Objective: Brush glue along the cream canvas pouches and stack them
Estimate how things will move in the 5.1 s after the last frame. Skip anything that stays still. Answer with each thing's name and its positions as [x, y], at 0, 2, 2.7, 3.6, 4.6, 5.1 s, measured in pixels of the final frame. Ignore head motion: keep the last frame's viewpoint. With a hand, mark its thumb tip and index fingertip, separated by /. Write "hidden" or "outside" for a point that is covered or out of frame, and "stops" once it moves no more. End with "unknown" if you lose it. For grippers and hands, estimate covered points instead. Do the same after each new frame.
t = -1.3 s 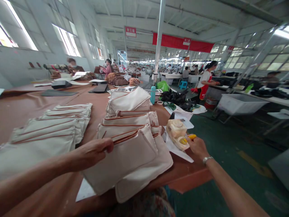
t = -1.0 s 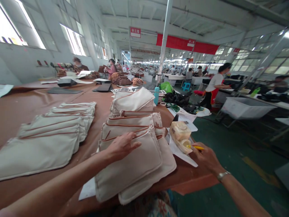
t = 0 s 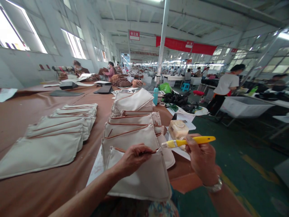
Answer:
yellow glue brush: [188, 142] [207, 156] [190, 139] [192, 152] [253, 159] [225, 151]
cream canvas pouch: [139, 175] [59, 159] stops
cream canvas pouch: [130, 139] [131, 150] [142, 162] [140, 162] [149, 165] [143, 179]
left hand: [153, 156]/[156, 155] [130, 131]/[129, 129] [156, 145]/[158, 146] [163, 168]/[156, 170] [148, 147]/[146, 161] [153, 158]/[153, 155]
right hand: [185, 139]/[185, 141] [207, 151]/[209, 158] [190, 133]/[188, 138] [195, 145]/[192, 150] [249, 152]/[250, 159] unknown

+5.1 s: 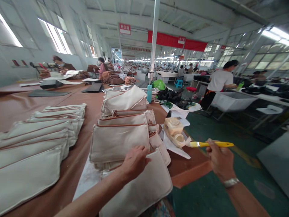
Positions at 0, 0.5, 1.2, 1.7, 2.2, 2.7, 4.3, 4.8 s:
yellow glue brush: [221, 148] [206, 143] [193, 135] [189, 139] [202, 143] [188, 152] hidden hidden
cream canvas pouch: [138, 186] [136, 188] [138, 184] [139, 185] [138, 192] [140, 195] outside outside
left hand: [148, 161]/[147, 158] [153, 173]/[154, 174] [150, 157]/[148, 159] [152, 156]/[148, 159] [154, 164]/[155, 166] [157, 172]/[157, 172] [2, 203]/outside [106, 137]/[107, 131]

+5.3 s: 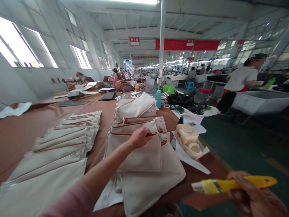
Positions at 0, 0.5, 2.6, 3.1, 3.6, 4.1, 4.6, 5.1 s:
yellow glue brush: [235, 184] [205, 160] [203, 146] [208, 148] [225, 162] [215, 166] [190, 155] [208, 157]
cream canvas pouch: [134, 153] [147, 213] [149, 212] outside outside [148, 204] [152, 205] [148, 212]
left hand: [151, 137]/[151, 137] [168, 176]/[169, 180] [156, 171]/[156, 168] unknown
right hand: [233, 172]/[230, 176] [207, 156]/[204, 158] [202, 143]/[202, 145] [206, 147]/[208, 148] [228, 155]/[231, 164] [220, 160]/[218, 167] [192, 152]/[190, 155] [209, 152]/[205, 156]

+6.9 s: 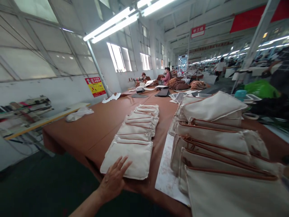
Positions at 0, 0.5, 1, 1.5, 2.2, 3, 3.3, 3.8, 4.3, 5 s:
cream canvas pouch: [128, 159] [131, 137] [140, 139] stops
cream canvas pouch: [235, 196] [235, 196] [235, 196] [233, 198] outside [246, 206] [247, 206] hidden outside [203, 178]
stack of cream canvas pouches: [138, 130] [141, 122] [146, 115] stops
left hand: [119, 175]/[132, 159] [125, 143]/[134, 138] [197, 159]/[198, 157] [273, 178]/[263, 173] outside outside outside unknown

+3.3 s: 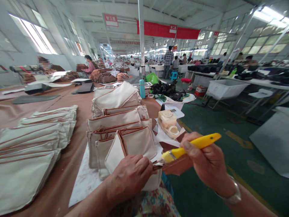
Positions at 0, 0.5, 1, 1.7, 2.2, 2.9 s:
yellow glue brush: [187, 149] [181, 133] [178, 126] [180, 133] [190, 136] [160, 142]
cream canvas pouch: [126, 164] [156, 183] [127, 173] [107, 166] [108, 166] [110, 167]
left hand: [154, 172]/[149, 173] [169, 141]/[158, 156] unknown

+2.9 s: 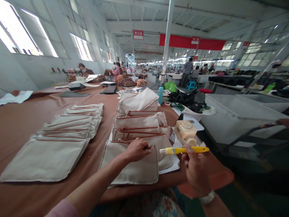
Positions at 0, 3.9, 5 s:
yellow glue brush: [184, 150] [227, 162] [219, 160]
cream canvas pouch: [130, 163] [66, 169] [66, 169]
cream canvas pouch: [160, 148] [151, 167] [145, 156]
left hand: [149, 151]/[147, 152] [161, 148]/[161, 152] [171, 168]/[169, 169]
right hand: [187, 146]/[186, 154] [232, 157]/[226, 161] [232, 153]/[222, 157]

